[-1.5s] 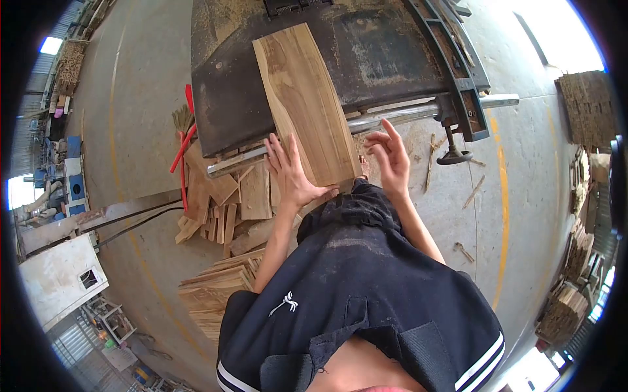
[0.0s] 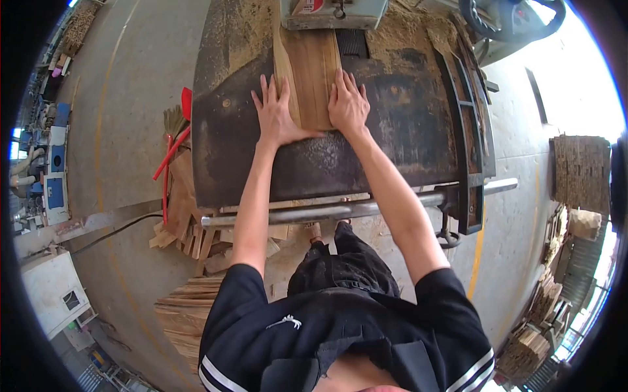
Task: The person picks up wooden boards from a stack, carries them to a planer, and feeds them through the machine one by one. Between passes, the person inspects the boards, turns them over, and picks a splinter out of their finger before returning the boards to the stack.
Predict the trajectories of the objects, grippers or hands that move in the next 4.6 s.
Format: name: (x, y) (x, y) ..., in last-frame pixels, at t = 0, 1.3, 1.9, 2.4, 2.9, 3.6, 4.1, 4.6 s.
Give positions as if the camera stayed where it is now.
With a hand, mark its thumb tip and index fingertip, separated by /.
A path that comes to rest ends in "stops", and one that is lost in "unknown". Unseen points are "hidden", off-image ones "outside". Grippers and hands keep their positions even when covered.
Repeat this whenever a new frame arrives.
bundle of brown wooden boards: hidden (225, 366) (225, 366) (246, 373) (258, 372) (253, 369) (235, 359) (243, 362)
left hand: (320, 135)/(282, 78) (371, 340)/(370, 337) outside/(299, 390) outside outside outside outside outside
right hand: (335, 86)/(341, 70) (370, 273)/(369, 268) (267, 385)/(263, 380) outside outside outside/(206, 388) outside/(195, 378) outside/(202, 378)

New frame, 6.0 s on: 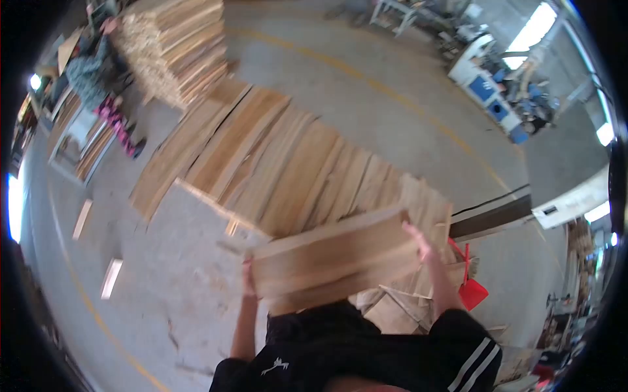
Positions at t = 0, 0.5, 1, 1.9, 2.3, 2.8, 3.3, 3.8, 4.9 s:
bundle of brown wooden boards: (336, 259) (331, 342) (370, 391) outside outside stops
left hand: (249, 262)/(259, 253) (285, 305)/(296, 304) (405, 358)/(397, 355) outside outside outside outside outside outside/(484, 391)
right hand: (420, 241)/(402, 227) (400, 378)/(395, 367) outside outside outside outside outside outside outside

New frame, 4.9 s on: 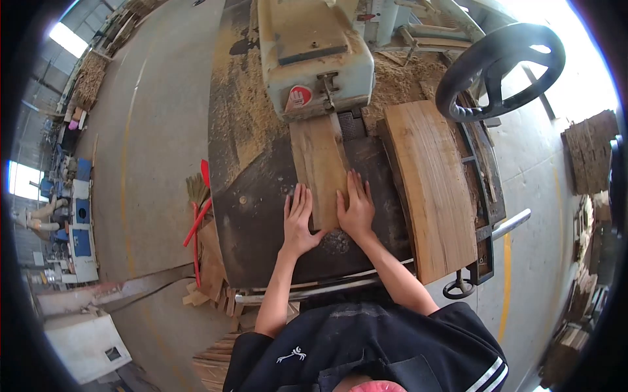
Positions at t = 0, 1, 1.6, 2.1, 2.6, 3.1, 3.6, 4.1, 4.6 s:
narrow tapered wooden board: (320, 169) (333, 193) (347, 213) (347, 213) (347, 213) hidden hidden hidden hidden
wide tan wooden board: (432, 188) (432, 188) (430, 188) (376, 218) (332, 238) (326, 227) (252, 251) (228, 263) (195, 283)
left hand: (329, 232)/(309, 191) (327, 192)/(312, 187) (373, 236)/(365, 226) (358, 267)/(360, 251) (359, 330)/(335, 296) (350, 312)/(306, 289) (260, 318)/(263, 303) (218, 323)/(220, 309) (186, 318)/(186, 311)
right hand: (342, 195)/(353, 175) (343, 194)/(354, 175) (422, 213)/(463, 187) (388, 277)/(405, 258) (358, 278)/(355, 266) (350, 278)/(369, 254) (287, 299)/(285, 271) (439, 229)/(471, 200) (425, 240)/(466, 204)

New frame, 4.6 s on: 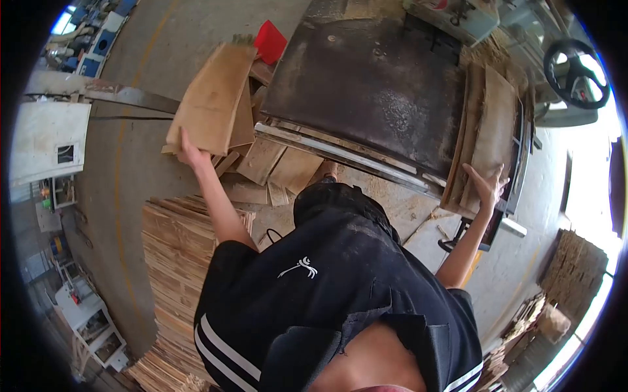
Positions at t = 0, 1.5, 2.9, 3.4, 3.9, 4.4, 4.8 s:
wide tan wooden board: (213, 100) (242, 136) stops
wooden board with ragged bark edge: (494, 135) (417, 146) (448, 75) (450, 59) (474, 83) (474, 83) hidden
pale wooden board with curved edge: hidden (468, 139) (468, 139) (468, 139) (473, 142) (443, 168) (418, 127)
left hand: (183, 126)/(185, 123) (382, 215)/(386, 151) (417, 136)/(412, 72) (421, 99)/(417, 45) (405, 129)/(390, 94) (403, 255)/(406, 185) (381, 193)/(370, 136)
right hand: (466, 170)/(505, 166) (416, 178)/(406, 169) (425, 94)/(445, 85) (429, 68)/(447, 60) (451, 167)/(472, 152) (465, 194)/(457, 185) (426, 158)/(439, 148)

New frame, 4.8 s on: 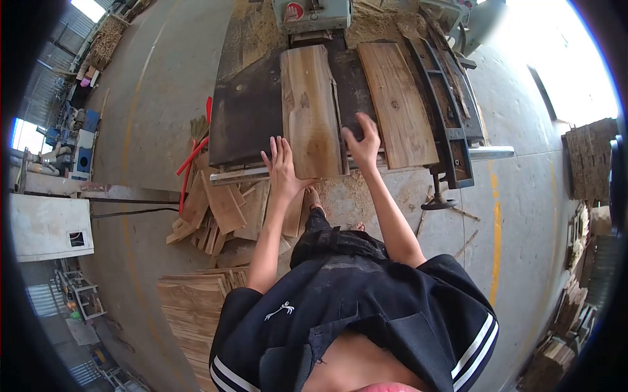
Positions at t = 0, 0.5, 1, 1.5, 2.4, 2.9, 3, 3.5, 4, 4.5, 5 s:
pale wooden board with curved edge: (311, 111) (305, 83) (295, 56) (296, 45) (302, 43) (302, 43) (302, 43) hidden hidden hidden hidden
knotty wooden board: (397, 104) (397, 104) (397, 104) (397, 104) (369, 118) (302, 110) (302, 108) (299, 82) (292, 60) (289, 48) (278, 71)
left hand: (320, 182)/(282, 140) (313, 147)/(281, 113) (305, 115)/(277, 85) (301, 94)/(276, 64) (359, 202)/(339, 151) (314, 179)/(286, 131) (311, 175)/(284, 127) (312, 145)/(285, 100) (308, 113)/(283, 74) (306, 89)/(280, 55) (281, 190)/(248, 178)
right hand: (341, 132)/(350, 118) (318, 116)/(330, 97) (311, 83)/(321, 71) (307, 65)/(320, 53) (347, 147)/(384, 120) (314, 153)/(323, 126) (313, 149)/(322, 123) (318, 111)/(321, 94) (317, 78)/(316, 67) (316, 60)/(319, 50) (319, 217)/(310, 210)

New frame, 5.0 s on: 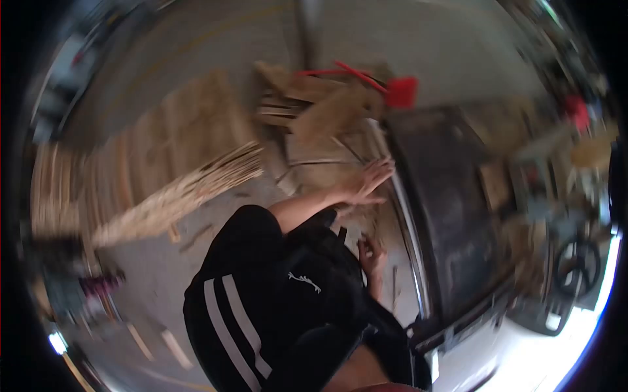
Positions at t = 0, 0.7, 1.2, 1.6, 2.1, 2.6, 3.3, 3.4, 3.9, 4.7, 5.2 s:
bundle of bark-edged wooden boards: hidden (88, 230) (88, 230) (88, 230) (91, 197) (100, 195) (101, 199) (100, 199) (105, 219) (113, 234) (114, 232)
smooth light wooden board: hidden hidden (136, 175) (136, 175) (136, 175) (136, 175) (136, 175) (136, 175) (136, 175) (139, 173) (158, 175)
left hand: (381, 201)/(390, 166) (229, 288)/(237, 293) (120, 279)/(116, 283) (93, 251)/(98, 261) (85, 223)/(87, 232) (95, 240)/(105, 234) (95, 245)/(104, 241) (93, 244)/(102, 240) (100, 265)/(109, 261) (101, 278)/(110, 275) (105, 280)/(113, 273)
right hand: (362, 242)/(367, 232) (302, 253)/(302, 247) (155, 213)/(156, 210) (95, 175)/(96, 171) (83, 141)/(95, 145) (86, 165)/(98, 154) (86, 173)/(99, 160) (86, 173)/(100, 160) (87, 191)/(100, 176) (116, 144)/(118, 129) (131, 145)/(142, 128)

